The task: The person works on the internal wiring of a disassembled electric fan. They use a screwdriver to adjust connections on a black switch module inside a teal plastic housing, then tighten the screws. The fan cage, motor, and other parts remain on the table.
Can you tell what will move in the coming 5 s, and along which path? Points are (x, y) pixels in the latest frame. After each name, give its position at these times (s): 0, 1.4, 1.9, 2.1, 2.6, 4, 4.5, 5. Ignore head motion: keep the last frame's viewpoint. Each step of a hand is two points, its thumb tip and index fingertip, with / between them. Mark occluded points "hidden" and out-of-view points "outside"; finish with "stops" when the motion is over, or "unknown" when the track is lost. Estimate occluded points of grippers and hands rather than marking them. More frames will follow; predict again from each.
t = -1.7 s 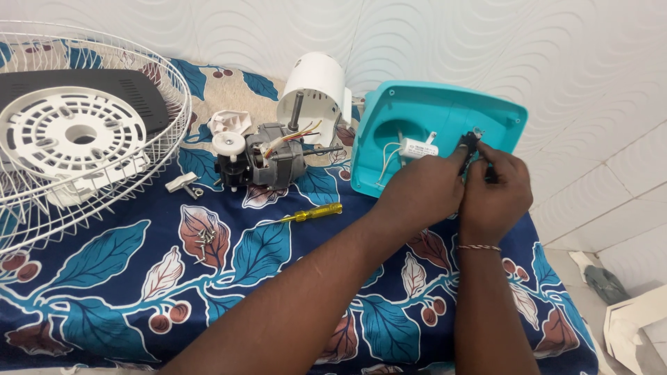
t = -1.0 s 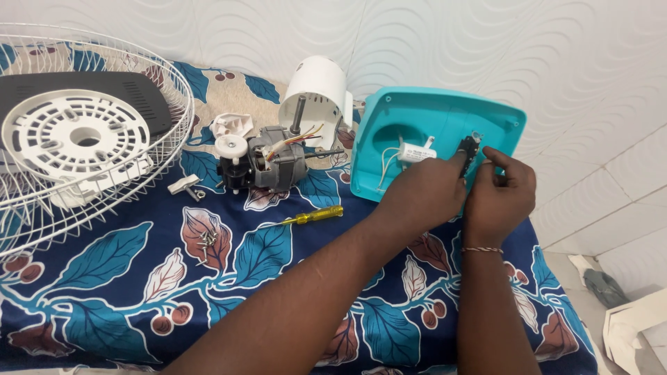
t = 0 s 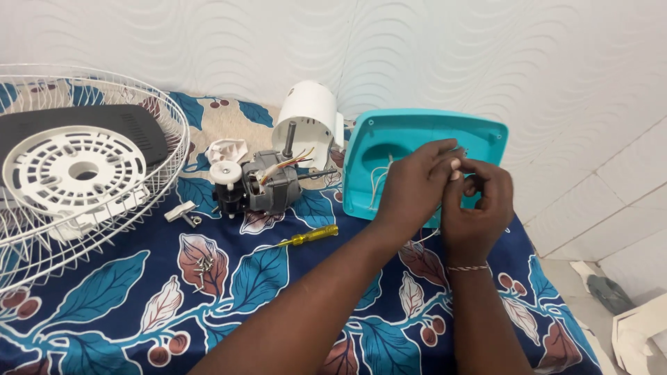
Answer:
teal plastic fan base housing: (423, 167) (418, 174) (418, 170) (414, 172) (415, 172) (401, 165) (400, 165) (406, 166)
black switch module: hidden (453, 179) (456, 172) (455, 171) (454, 170) (443, 166) (440, 167) (446, 168)
left hand: (455, 160)/(454, 141) (449, 164)/(441, 149) (453, 161)/(451, 155) (458, 159)/(456, 148) (449, 153)/(450, 144) (434, 165)/(427, 168) (431, 174)/(424, 176) (437, 171)/(426, 180)
right hand: (454, 168)/(461, 163) (491, 174)/(494, 168) (473, 167)/(481, 165) (473, 170)/(479, 169) (471, 169)/(476, 169) (476, 173)/(480, 172) (470, 173)/(475, 173) (448, 201)/(437, 212)

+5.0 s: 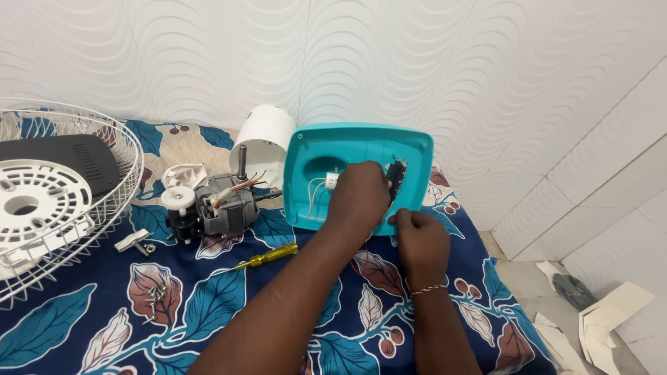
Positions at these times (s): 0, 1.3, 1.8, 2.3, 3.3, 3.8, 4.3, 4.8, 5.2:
teal plastic fan base housing: (359, 178) (356, 175) (353, 173) (351, 169) (349, 168) (345, 164) (351, 162) stops
black switch module: (395, 178) (395, 177) (392, 172) (390, 168) (388, 167) (384, 164) (387, 164) stops
left hand: (387, 181)/(378, 191) (378, 187)/(375, 184) (381, 180)/(375, 175) (382, 176)/(375, 172) (382, 171)/(372, 170) (382, 191)/(372, 191) (394, 188)/(374, 191) (386, 187)/(374, 197) (387, 188)/(381, 201)
right hand: (400, 210)/(392, 221) (387, 211)/(401, 214) (388, 207)/(398, 197) (383, 204)/(391, 194) (375, 207)/(388, 204) (382, 204)/(387, 199) (387, 204)/(391, 196) (389, 206)/(390, 197) (384, 199)/(391, 198)

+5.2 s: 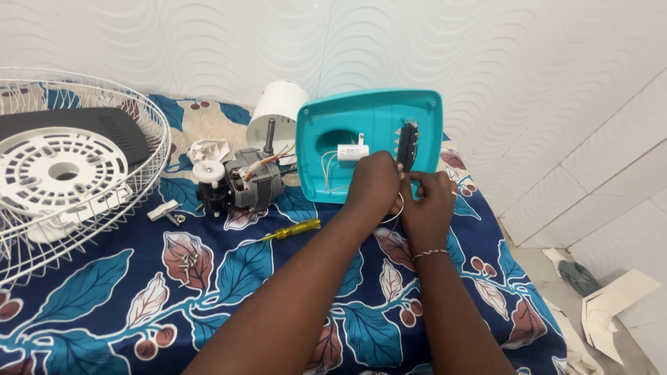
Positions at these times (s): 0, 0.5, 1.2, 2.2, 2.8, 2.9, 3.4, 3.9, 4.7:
black switch module: (406, 147) (410, 151) (409, 150) (409, 145) (409, 152) (409, 153) (409, 155) (407, 156) (400, 160)
left hand: (403, 168)/(396, 181) (411, 143)/(412, 125) (414, 153)/(414, 122) (415, 128)/(406, 124) (408, 131)/(411, 128) stops
right hand: (400, 179)/(406, 178) (398, 183)/(404, 182) (397, 183)/(403, 183) (398, 183)/(403, 183) (396, 181)/(404, 184) (397, 181)/(403, 185) (396, 182)/(402, 186) (396, 183)/(403, 188) (410, 141)/(417, 134)

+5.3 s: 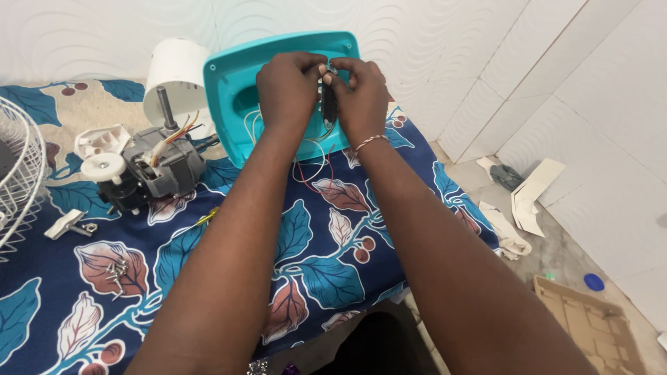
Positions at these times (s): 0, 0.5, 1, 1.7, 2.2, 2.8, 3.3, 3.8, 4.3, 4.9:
black switch module: (328, 101) (328, 99) (327, 95) (333, 83) (333, 80) (332, 82) (332, 78) (332, 80) (328, 97) (331, 97)
left hand: (323, 65)/(324, 60) (324, 64)/(323, 65) (323, 65)/(322, 64) (325, 67)/(326, 66) (322, 64)/(323, 62) (322, 65)/(323, 62) (324, 64)/(325, 65) (322, 67)/(323, 68) (320, 70)/(321, 66) (332, 84)/(334, 63)
right hand: (327, 77)/(335, 66) (325, 71)/(334, 65) (324, 68)/(336, 63) (325, 76)/(344, 67) (323, 67)/(337, 64) (323, 74)/(336, 66) (324, 71)/(335, 67) (324, 72)/(337, 70) (316, 109)/(343, 87) (318, 128)/(338, 122)

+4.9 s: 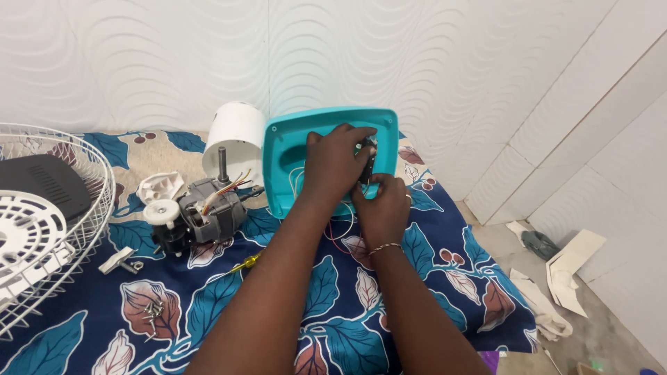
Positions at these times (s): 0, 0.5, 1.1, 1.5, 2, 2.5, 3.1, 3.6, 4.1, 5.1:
left hand: (371, 152)/(373, 134) (376, 151)/(361, 151) (362, 170)/(350, 172) (364, 167)/(349, 172) (365, 166)/(355, 169) (366, 163)/(352, 172) (365, 181)/(352, 174) (361, 168)/(348, 168) (362, 170)/(350, 164) (353, 183)/(350, 179)
right hand: (353, 188)/(372, 183) (356, 192)/(368, 192) (365, 190)/(371, 188) (364, 189)/(372, 186) (353, 192)/(367, 193) (355, 191)/(367, 190) (359, 192)/(368, 190) (408, 153)/(378, 155) (383, 149)/(362, 151) (377, 144)/(360, 139)

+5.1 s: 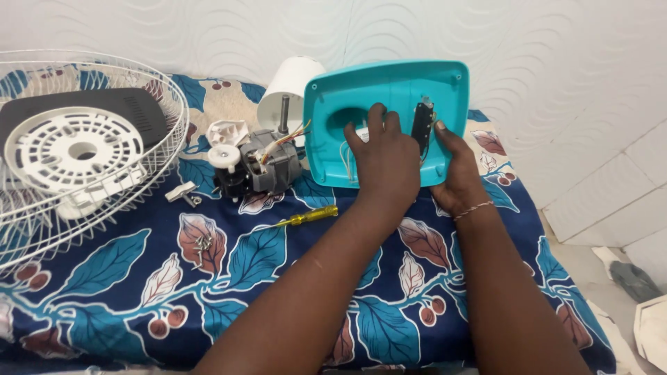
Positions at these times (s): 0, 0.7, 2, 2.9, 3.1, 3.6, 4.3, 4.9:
black switch module: (422, 127) (421, 125) (423, 133) (426, 145) (425, 140) (431, 142) (431, 141) (426, 139)
left hand: (404, 162)/(402, 157) (423, 156)/(400, 137) (402, 158)/(399, 156) (426, 167)/(403, 149) (427, 161)/(411, 148) (419, 188)/(402, 166) (396, 163)/(398, 166) (418, 165)/(407, 162)
right hand: (440, 122)/(422, 117) (433, 128)/(419, 124) (428, 133)/(416, 128) (480, 134)/(474, 130) (431, 144)/(433, 131) (442, 136)/(442, 135) (444, 137)/(446, 136) (435, 136)/(438, 136)

